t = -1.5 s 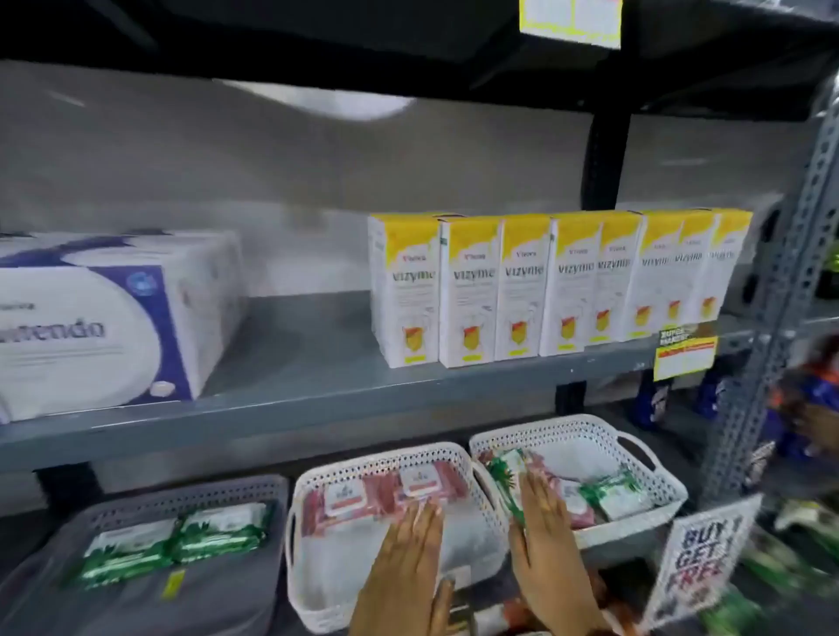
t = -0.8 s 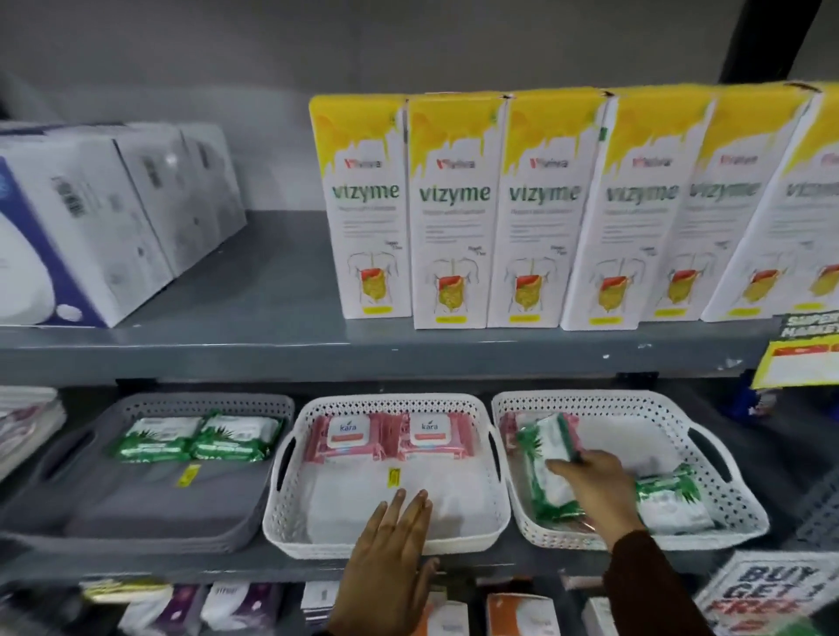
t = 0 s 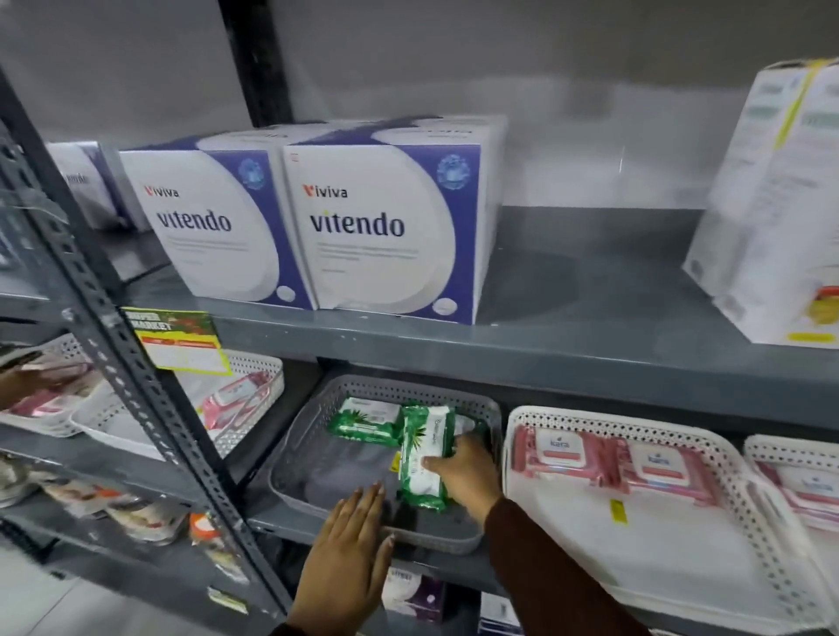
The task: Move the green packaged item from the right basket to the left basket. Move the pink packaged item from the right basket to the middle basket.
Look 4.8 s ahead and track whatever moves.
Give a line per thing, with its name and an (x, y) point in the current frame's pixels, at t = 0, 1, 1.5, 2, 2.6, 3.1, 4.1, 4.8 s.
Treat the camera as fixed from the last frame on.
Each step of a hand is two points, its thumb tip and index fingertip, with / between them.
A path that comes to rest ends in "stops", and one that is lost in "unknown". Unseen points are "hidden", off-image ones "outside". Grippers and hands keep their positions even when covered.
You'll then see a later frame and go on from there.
green and white wipes pack: (426, 455) (429, 480) stops
pink Kara wipes pack: hidden outside outside (698, 493) (677, 526) stops
pink Kara wipes pack: (806, 490) (806, 490) (806, 490) (806, 490) (801, 457) outside (587, 524) (587, 524)
left hand: (393, 538)/(382, 488) (741, 606)/(707, 533) (660, 590)/(622, 521) (640, 584)/(612, 518) (658, 586)/(621, 518) (592, 573)/(557, 505) (736, 599)/(688, 516) (777, 612)/(728, 526)
right hand: (422, 461)/(447, 442) outside outside (683, 502)/(715, 472) (785, 476)/outside outside outside outside

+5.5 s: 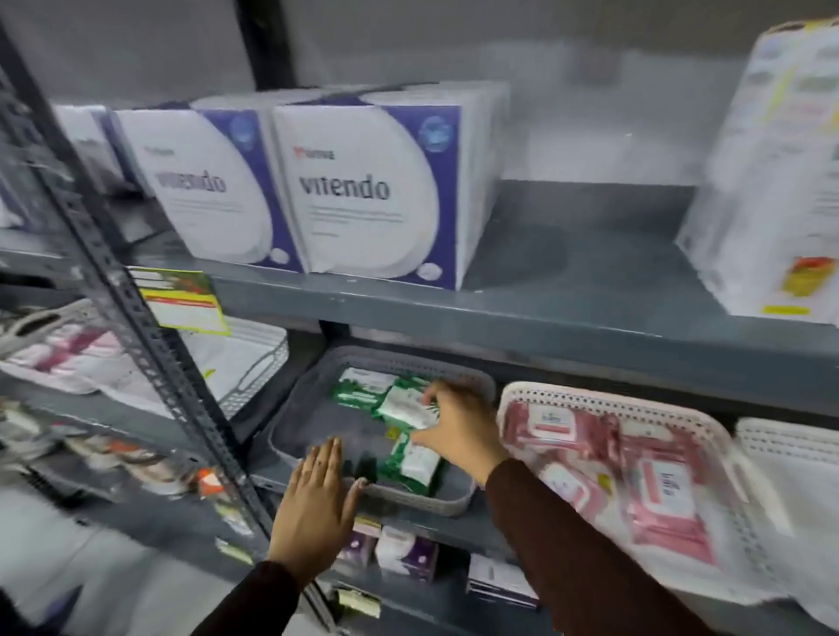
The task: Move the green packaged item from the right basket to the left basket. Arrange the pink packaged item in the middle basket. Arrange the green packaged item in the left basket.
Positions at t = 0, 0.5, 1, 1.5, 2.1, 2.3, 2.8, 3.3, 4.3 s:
green and white wipes pack: (414, 463) (414, 463) (414, 463) (414, 463) (414, 463) (414, 463) (414, 463) (407, 460) (415, 439)
pink Kara wipes pack: (665, 501) (665, 501) (660, 499) (652, 514) (643, 493) (644, 493) (664, 504) stops
pink Kara wipes pack: (572, 486) (572, 486) (575, 485) (572, 496) (565, 476) (565, 475) (531, 471) stops
green and white wipes pack: (409, 407) (347, 429) (347, 429) (347, 429) (347, 429) (347, 429) (345, 429) (365, 451) (349, 423)
left hand: (361, 478)/(336, 438) (393, 470)/(379, 430) (590, 500)/(558, 468) (560, 515)/(570, 464) (547, 482)/(562, 446) (551, 485)/(565, 446) (397, 430)/(406, 411) (368, 438)/(368, 418) (337, 428)/(369, 402)
right hand: (411, 439)/(426, 406) (475, 429)/(473, 419) (676, 518)/(671, 471) (635, 498)/(665, 482) (666, 510)/(637, 460) (663, 504)/(636, 460) (527, 462)/(512, 453) (421, 452)/(425, 449) (403, 455)/(402, 407)

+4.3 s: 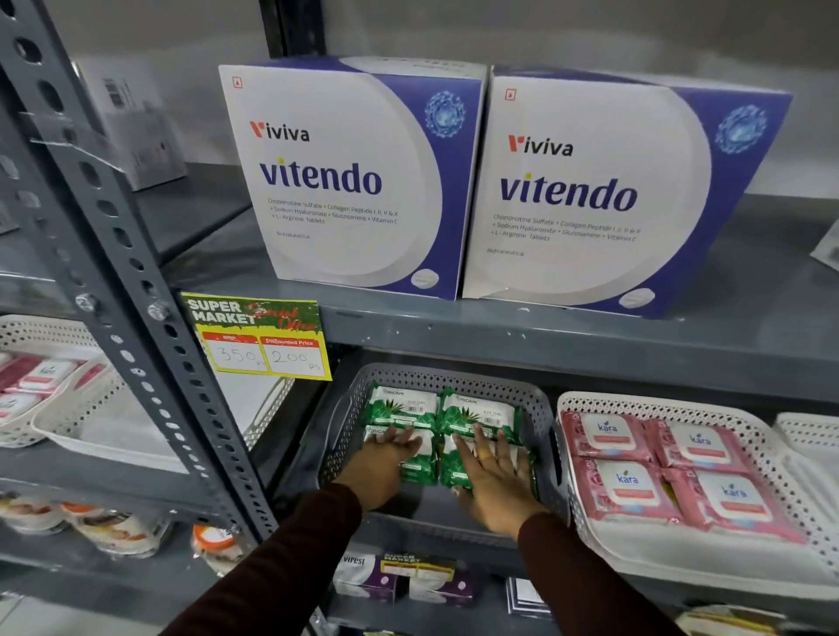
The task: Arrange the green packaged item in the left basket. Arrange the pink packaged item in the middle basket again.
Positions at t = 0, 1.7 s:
green and white wipes pack: (482, 466) (515, 470)
pink Kara wipes pack: (625, 488) (655, 493)
green and white wipes pack: (400, 454) (445, 460)
left hand: (391, 461)/(422, 427) (664, 478)/(654, 453)
right hand: (468, 484)/(459, 430) (737, 504)/(721, 457)

